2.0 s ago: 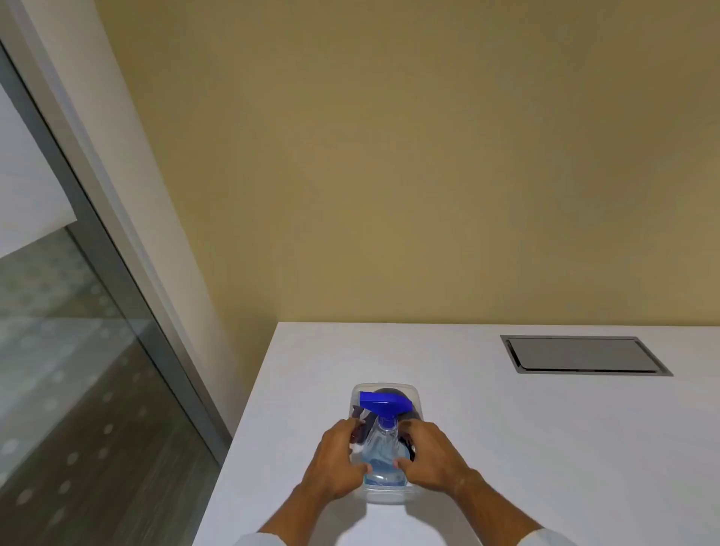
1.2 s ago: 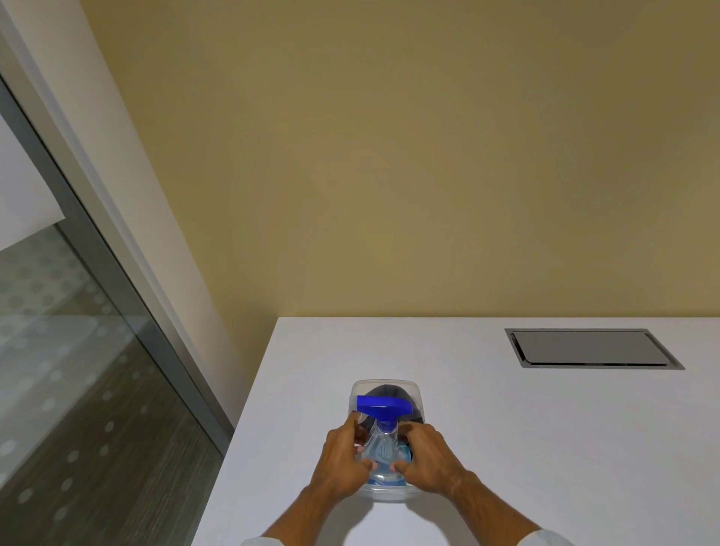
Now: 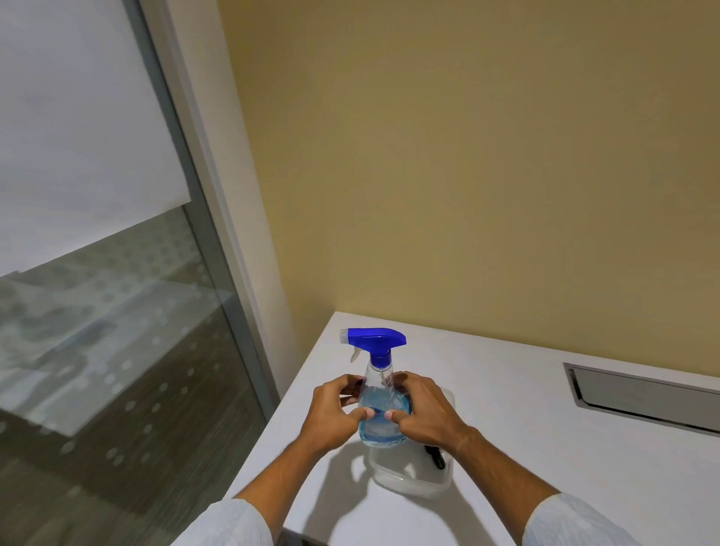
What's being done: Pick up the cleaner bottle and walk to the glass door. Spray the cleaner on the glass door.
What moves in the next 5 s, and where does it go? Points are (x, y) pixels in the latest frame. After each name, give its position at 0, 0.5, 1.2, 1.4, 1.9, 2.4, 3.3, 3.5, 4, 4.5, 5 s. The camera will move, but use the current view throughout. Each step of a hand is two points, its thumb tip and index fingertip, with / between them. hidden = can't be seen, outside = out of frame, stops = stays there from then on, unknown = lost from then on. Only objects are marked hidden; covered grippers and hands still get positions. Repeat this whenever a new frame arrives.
spray bottle of blue cleaner: (380, 394) (281, 410) outside outside hidden hidden hidden hidden hidden hidden hidden
left hand: (373, 409)/(365, 379) (270, 439)/(259, 406) outside outside unknown
right hand: (382, 413)/(386, 381) (283, 437)/(281, 400) outside outside unknown

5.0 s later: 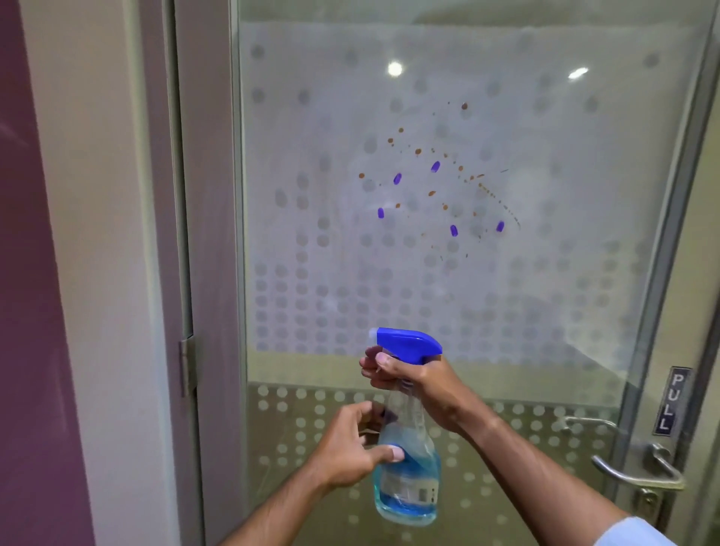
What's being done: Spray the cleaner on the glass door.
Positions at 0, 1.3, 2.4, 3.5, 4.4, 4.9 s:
spray bottle of blue cleaner: (406, 433) (430, 236) (484, 199) (604, 364) outside outside
left hand: (402, 455)/(395, 423) (363, 192)/(327, 124) (376, 186)/(339, 122) (572, 394)/(566, 337) outside outside
right hand: (378, 360)/(370, 354) (418, 134)/(416, 135) (492, 100)/(476, 105) (600, 289)/(590, 267) outside outside

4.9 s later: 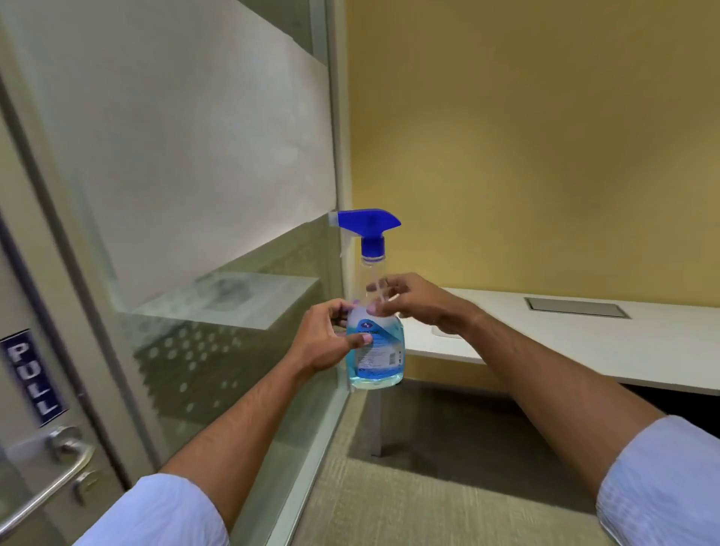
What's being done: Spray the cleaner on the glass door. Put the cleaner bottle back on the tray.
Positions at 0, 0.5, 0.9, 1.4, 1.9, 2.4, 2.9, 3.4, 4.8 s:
spray bottle of blue cleaner: (374, 306) (408, 283) (439, 281) (458, 273) (455, 275) (473, 281) (489, 299) (488, 310) (490, 310)
left hand: (370, 338)/(361, 315) (402, 303)/(399, 286) (433, 297)/(431, 280) (454, 283)/(450, 272) (450, 283)/(449, 273) (470, 287)/(467, 279) (487, 302)/(482, 295) (485, 313)/(481, 306) (460, 312)/(448, 292)
right hand: (373, 312)/(369, 298) (408, 298)/(410, 286) (439, 293)/(441, 283) (459, 282)/(458, 272) (455, 282)/(456, 274) (474, 287)/(475, 280) (490, 304)/(491, 299) (490, 316)/(490, 310) (465, 311)/(481, 305)

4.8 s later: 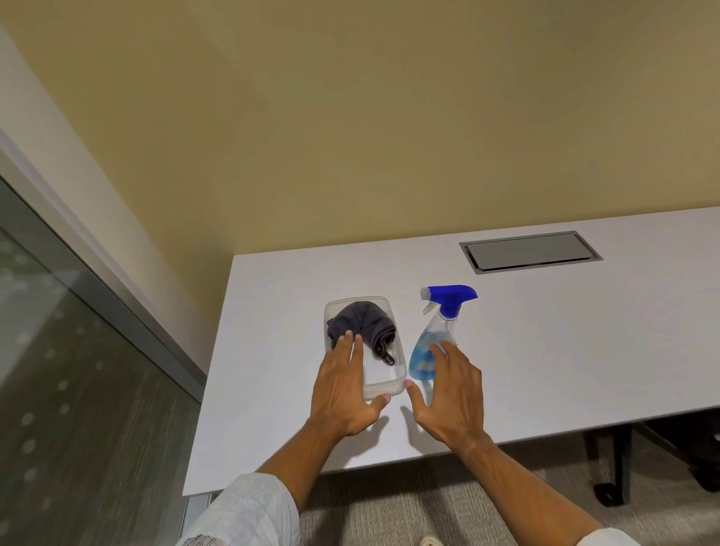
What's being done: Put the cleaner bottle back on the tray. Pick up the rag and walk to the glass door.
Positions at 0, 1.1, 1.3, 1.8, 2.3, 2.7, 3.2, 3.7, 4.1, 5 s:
gray and purple rag: (362, 322) (359, 316) (358, 317) (363, 315) (359, 321) (341, 318) (316, 329) (317, 334) (315, 339) (300, 333)
left hand: (391, 389)/(356, 332) (345, 329)/(338, 320) (341, 328)/(336, 320) (342, 318)/(343, 308) (329, 289)/(337, 282) (319, 283)/(340, 268) (327, 267)/(328, 234) (331, 280)/(312, 229) (327, 291)/(310, 236) (286, 301)/(241, 280)
right hand: (403, 386)/(429, 350) (371, 320)/(377, 309) (372, 321)/(378, 309) (377, 315)/(387, 309) (376, 331)/(384, 322) (361, 277)/(357, 249) (347, 267)/(331, 231) (346, 280)/(329, 256) (345, 283)/(334, 273) (348, 281)/(343, 273)

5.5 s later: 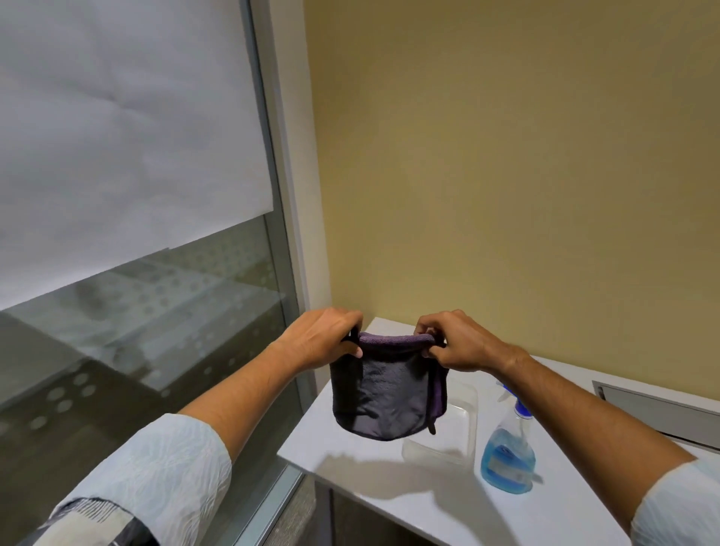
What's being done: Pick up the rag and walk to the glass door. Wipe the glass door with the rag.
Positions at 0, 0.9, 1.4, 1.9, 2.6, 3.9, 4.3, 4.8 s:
gray and purple rag: (388, 385) (180, 524) outside hidden hidden hidden hidden hidden
left hand: (362, 349)/(351, 333) (91, 536)/(74, 490) unknown
right hand: (434, 351)/(421, 349) (214, 445)/(200, 429) outside unknown

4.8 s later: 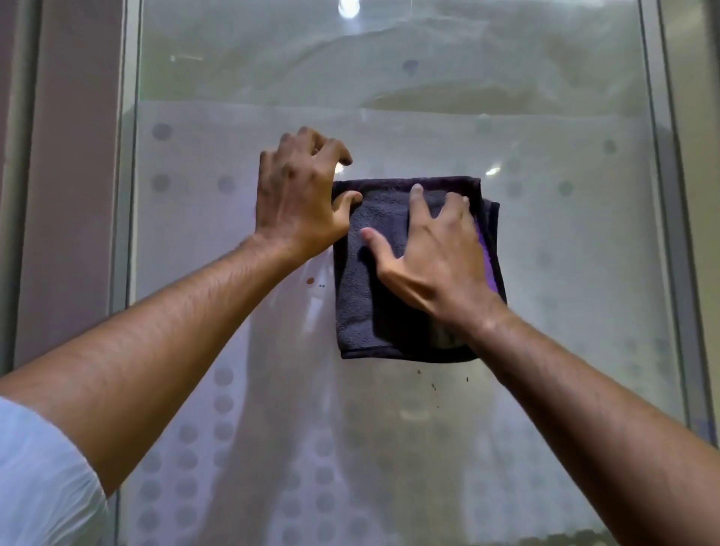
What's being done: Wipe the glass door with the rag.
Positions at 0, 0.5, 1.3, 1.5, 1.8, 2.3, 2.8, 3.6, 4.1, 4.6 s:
gray and purple rag: (414, 270) (413, 275) (409, 309) (421, 281) (372, 342) (375, 313) (502, 313) (488, 312) (505, 332) (439, 332)
left hand: (356, 192)/(340, 157) (279, 216)/(250, 163) (257, 238)/(237, 176) (258, 242)/(238, 179) (255, 242)/(241, 180) (262, 251)/(242, 188) (282, 273)/(261, 210) (284, 272)/(260, 211) (280, 277)/(257, 216) (271, 279)/(245, 218)
right hand: (371, 229)/(423, 188) (353, 255)/(392, 202) (361, 298)/(366, 243) (362, 250)/(382, 203) (318, 351)/(305, 295) (325, 315)/(325, 261) (464, 273)/(487, 234) (448, 280)/(471, 233) (466, 285)/(492, 246) (390, 326)/(379, 274)

